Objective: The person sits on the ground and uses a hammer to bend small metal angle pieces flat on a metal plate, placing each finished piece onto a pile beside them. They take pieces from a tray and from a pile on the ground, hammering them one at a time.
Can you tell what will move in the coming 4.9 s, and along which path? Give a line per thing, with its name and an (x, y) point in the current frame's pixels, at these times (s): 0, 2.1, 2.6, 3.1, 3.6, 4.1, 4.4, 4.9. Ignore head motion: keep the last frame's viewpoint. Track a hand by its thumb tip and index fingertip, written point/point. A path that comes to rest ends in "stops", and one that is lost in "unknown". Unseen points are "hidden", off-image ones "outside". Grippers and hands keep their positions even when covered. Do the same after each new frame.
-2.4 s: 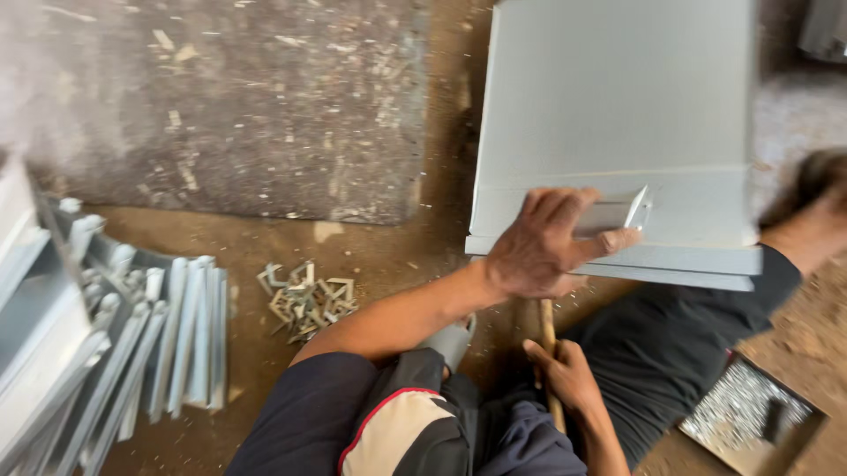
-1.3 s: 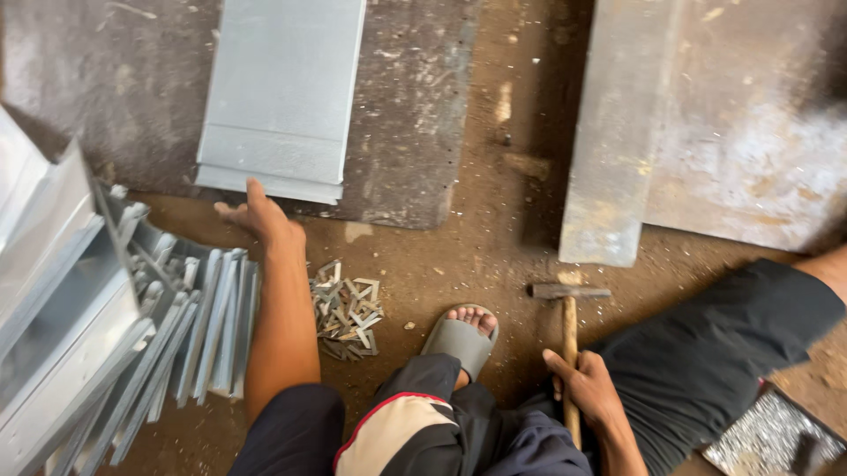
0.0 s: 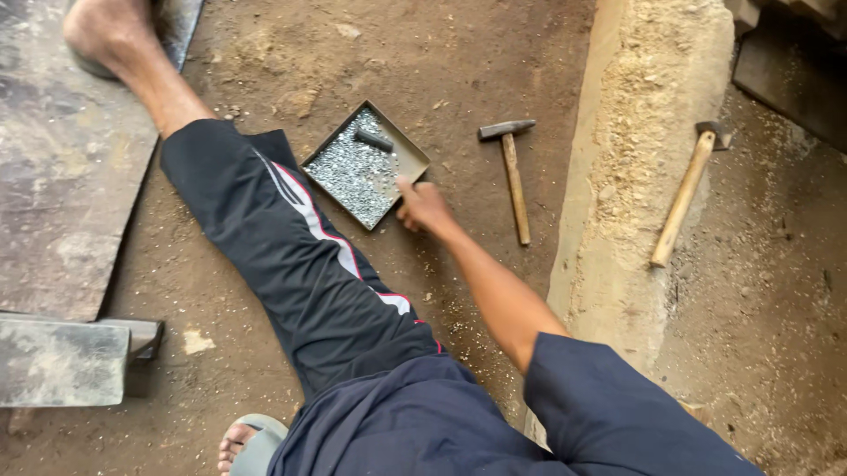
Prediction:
square tray of rivets: (365, 165) outside outside outside outside hidden hidden hidden
hammer with pale wooden handle: (688, 185) (688, 185) (688, 185) (688, 185) (688, 185) (687, 205) (531, 202) (334, 197)
right hand: (384, 161)/(391, 202) outside outside outside outside (243, 141)/(272, 134) (490, 166)/(509, 172) (347, 265)/(332, 236)

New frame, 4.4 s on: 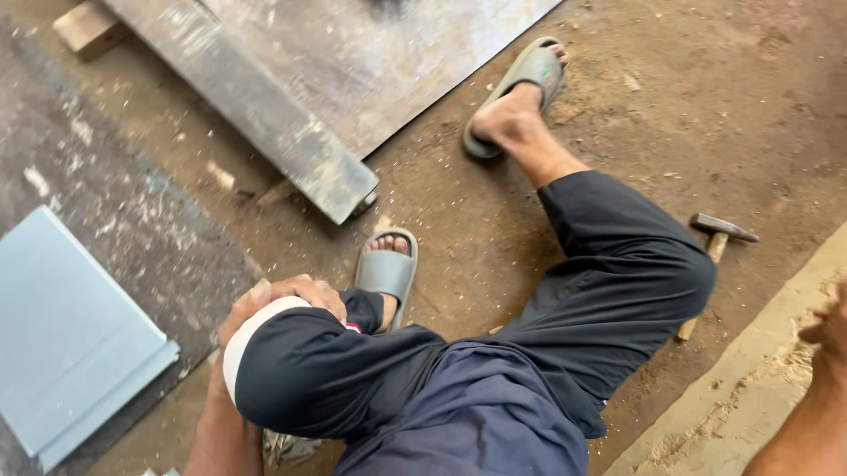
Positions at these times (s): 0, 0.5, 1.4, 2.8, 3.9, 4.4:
hammer with pale wooden handle: (790, 288) (570, 191) (441, 187) (409, 88) (396, 181) (394, 181)
left hand: (259, 287)/(313, 316) (219, 308)/(243, 315) (369, 258)/(353, 241) (230, 329)/(324, 312) (278, 413)/(256, 411) (265, 362)/(258, 362)
right hand: (734, 245)/(748, 261) (572, 237)/(569, 212) (443, 180)/(457, 177) (466, 118)/(469, 118) (412, 208)/(431, 218) (412, 209)/(428, 220)

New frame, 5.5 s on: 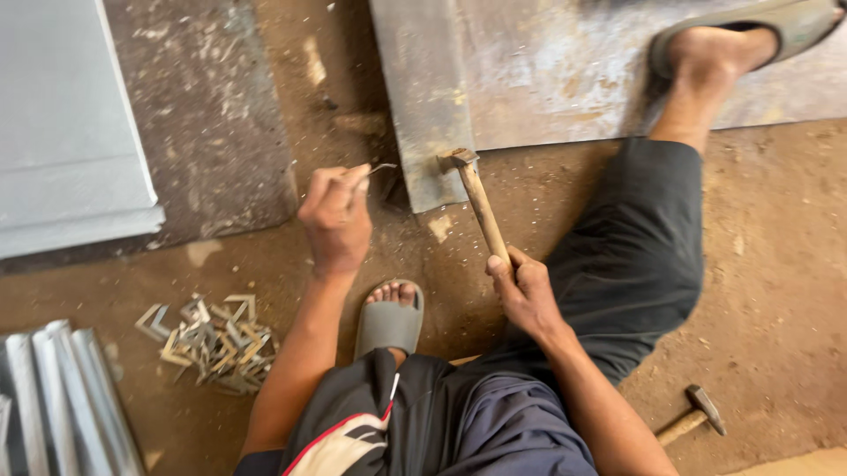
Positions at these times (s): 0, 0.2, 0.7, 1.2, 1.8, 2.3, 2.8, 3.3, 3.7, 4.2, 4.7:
hammer with pale wooden handle: (482, 208) (497, 194) (497, 202) (501, 184) (495, 189) (492, 198) (486, 192) (479, 184) (488, 193) (486, 203) (480, 205)
rusty metal angle piece: (381, 168) (450, 154) (441, 160) (444, 157) (444, 160) (445, 156) (438, 140) (433, 140) (436, 139) (435, 261) (435, 261)
left hand: (361, 183)/(363, 169) (428, 165)/(437, 151) (420, 160)/(407, 163) (419, 161)/(407, 165) (420, 160)/(408, 166) (420, 149)/(417, 138) (414, 139)/(407, 139) (418, 142)/(408, 140) (417, 140)/(404, 123) (398, 234)/(399, 221) (381, 199)/(380, 199)
right hand: (492, 260)/(495, 276) (508, 248)/(509, 270) (509, 254)/(516, 271) (510, 233)/(518, 249) (514, 243)/(519, 260) (511, 249)/(523, 270) (503, 247)/(512, 269) (501, 240)/(510, 257) (512, 242)/(522, 265) (500, 249)/(511, 275) (496, 251)/(505, 274)

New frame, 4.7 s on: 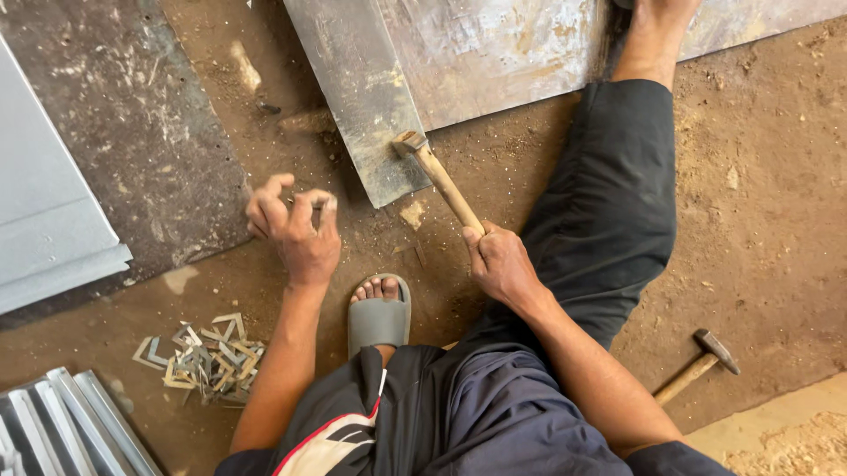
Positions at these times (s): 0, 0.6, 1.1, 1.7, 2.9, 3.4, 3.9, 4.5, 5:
hammer with pale wooden handle: (443, 184) (453, 179) (441, 173) (429, 134) (457, 179) (455, 190) (463, 175) (456, 174) (456, 172)
rusty metal angle piece: (412, 249) (412, 249) (412, 249) (412, 249) (412, 249) (412, 249) (414, 253) (417, 258) (456, 234)
rusty metal angle piece: hidden (378, 158) (383, 149) (383, 140) (387, 138) (386, 138) (406, 248) (414, 253) (454, 230)
left hand: (338, 197)/(336, 198) (375, 157)/(366, 154) (376, 155)/(363, 159) (376, 156)/(364, 160) (370, 135)/(358, 135) (367, 135)/(350, 115) (392, 247)/(394, 233) (395, 254)/(394, 241) (453, 234)/(443, 228)
right hand: (467, 229)/(482, 251) (476, 235)/(489, 257) (463, 221)/(478, 234) (462, 199)/(474, 210) (475, 226)/(490, 242) (482, 233)/(496, 245) (479, 223)/(493, 250) (475, 224)/(488, 248) (477, 223)/(495, 245)

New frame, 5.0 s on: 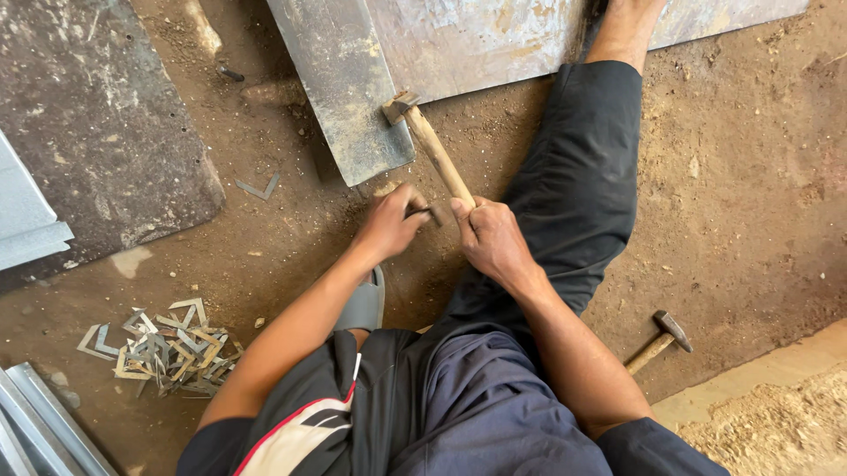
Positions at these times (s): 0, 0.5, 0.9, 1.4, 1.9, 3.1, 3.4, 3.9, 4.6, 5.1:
hammer with pale wooden handle: (433, 149) (431, 146) (429, 150) (434, 165) (430, 146) (406, 138) (437, 162) (408, 130) (431, 169) (410, 140)
rusty metal angle piece: (431, 214) (481, 165) stops
rusty metal angle piece: (429, 210) (486, 158) stops
silver metal angle piece: (261, 190) (261, 190) (261, 190) (257, 196) (363, 118) (368, 119) (361, 107) (373, 108) (370, 107) (417, 209)
left hand: (428, 216)/(418, 209) (359, 196)/(359, 188) (247, 197)/(248, 192) (243, 201)/(247, 194) (356, 133)/(343, 129) (349, 138)/(321, 129) (348, 120)/(350, 99) (345, 113)/(331, 112) (345, 110)/(328, 101) (400, 211)/(393, 203)
right hand: (453, 202)/(470, 225) (451, 198)/(472, 227) (449, 203)/(468, 229) (453, 217)/(470, 242) (452, 205)/(461, 230) (436, 186)/(453, 199) (461, 209)/(475, 228) (444, 196)/(454, 210) (457, 222)/(467, 231) (439, 197)/(458, 215)

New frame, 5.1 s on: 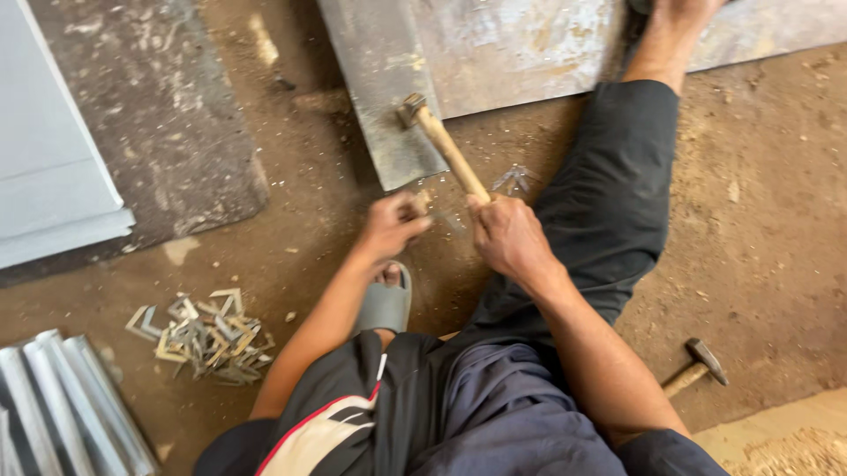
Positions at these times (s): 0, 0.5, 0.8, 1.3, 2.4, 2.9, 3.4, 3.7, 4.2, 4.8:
hammer with pale wooden handle: (447, 149) (450, 153) (451, 153) (448, 156) (454, 180) (468, 181) (469, 159) (472, 160) (448, 149) (445, 148)
silver metal angle piece: (447, 218) (508, 145) stops
pale brassy metal angle piece: hidden hidden hidden (323, 192) (404, 126) (408, 143) (409, 133) (409, 131) (409, 133) (445, 218)
left hand: (432, 218)/(425, 210) (289, 241)/(281, 230) (230, 303)/(207, 293) (301, 205)/(302, 204) (387, 123)/(384, 120) (399, 127)/(405, 124) (400, 152)/(363, 132) (399, 151)/(362, 135) (404, 145)/(365, 131) (442, 237)/(435, 230)
right hand: (472, 205)/(489, 224) (466, 204)/(486, 232) (466, 203)/(483, 229) (467, 206)/(481, 231) (486, 233)/(496, 249) (491, 228)/(505, 249) (490, 216)/(500, 229) (484, 206)/(494, 219) (470, 203)/(484, 216) (474, 207)/(478, 209)

